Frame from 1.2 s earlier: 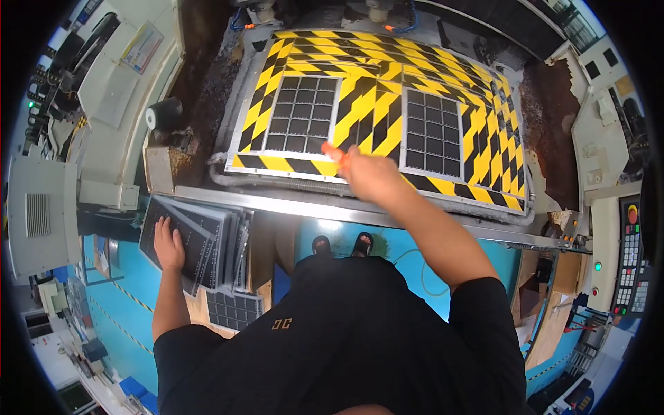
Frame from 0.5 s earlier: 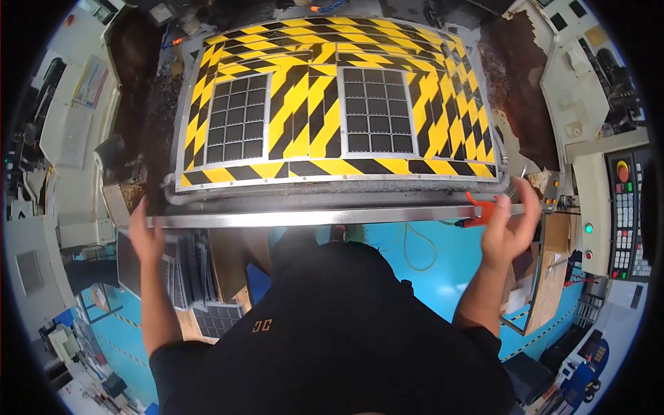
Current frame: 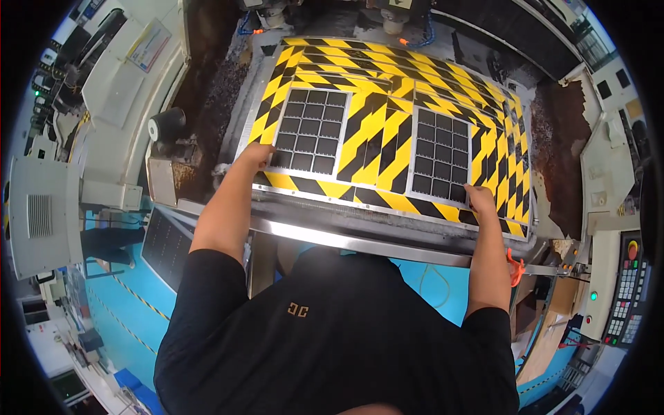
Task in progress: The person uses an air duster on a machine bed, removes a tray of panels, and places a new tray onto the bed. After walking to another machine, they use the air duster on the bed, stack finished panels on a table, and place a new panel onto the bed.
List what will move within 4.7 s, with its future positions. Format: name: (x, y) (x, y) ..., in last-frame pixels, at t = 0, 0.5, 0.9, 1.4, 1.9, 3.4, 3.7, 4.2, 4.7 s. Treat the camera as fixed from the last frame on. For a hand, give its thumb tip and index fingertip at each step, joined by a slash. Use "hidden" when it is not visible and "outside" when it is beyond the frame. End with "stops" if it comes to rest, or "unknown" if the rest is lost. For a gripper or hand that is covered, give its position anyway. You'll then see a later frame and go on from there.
orange air duster gun: (517, 270) (517, 270) (517, 270) (517, 270) (517, 270) (325, 361) (298, 378) (340, 209) (318, 195)
black grid panel sheet: (310, 131) (312, 126) (331, 134) (193, 298) (208, 335) (232, 323) stops
black grid panel sheet: (441, 155) (442, 157) (373, 128) (195, 270) (208, 330) (232, 323) stops
left hand: (276, 146)/(274, 152) (284, 126)/(287, 123) (310, 139)/(320, 121) (189, 321)/(176, 294) (211, 361)/(200, 348) (206, 323)/(204, 315) (179, 288)/(178, 280) (186, 244)/(174, 229) (185, 247)/(173, 231)
right hand: (466, 183)/(467, 194) (468, 183)/(470, 192) (421, 162)/(418, 158) (329, 257)/(318, 239) (444, 266)/(448, 267) (342, 352)/(355, 332) (324, 382)/(320, 364) (360, 224)/(382, 220) (336, 213)/(357, 208)

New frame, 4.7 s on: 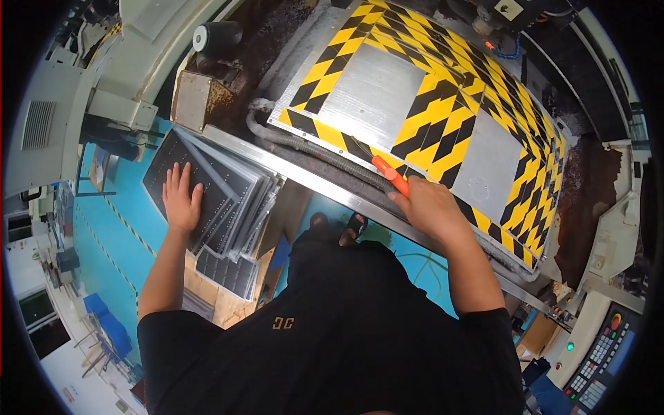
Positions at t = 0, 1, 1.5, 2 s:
orange air duster gun: (392, 175) (382, 132) (444, 129) (431, 216)
right hand: (393, 195)/(412, 195) (385, 142)/(399, 142) (435, 140)/(446, 148) (429, 238)/(443, 232)

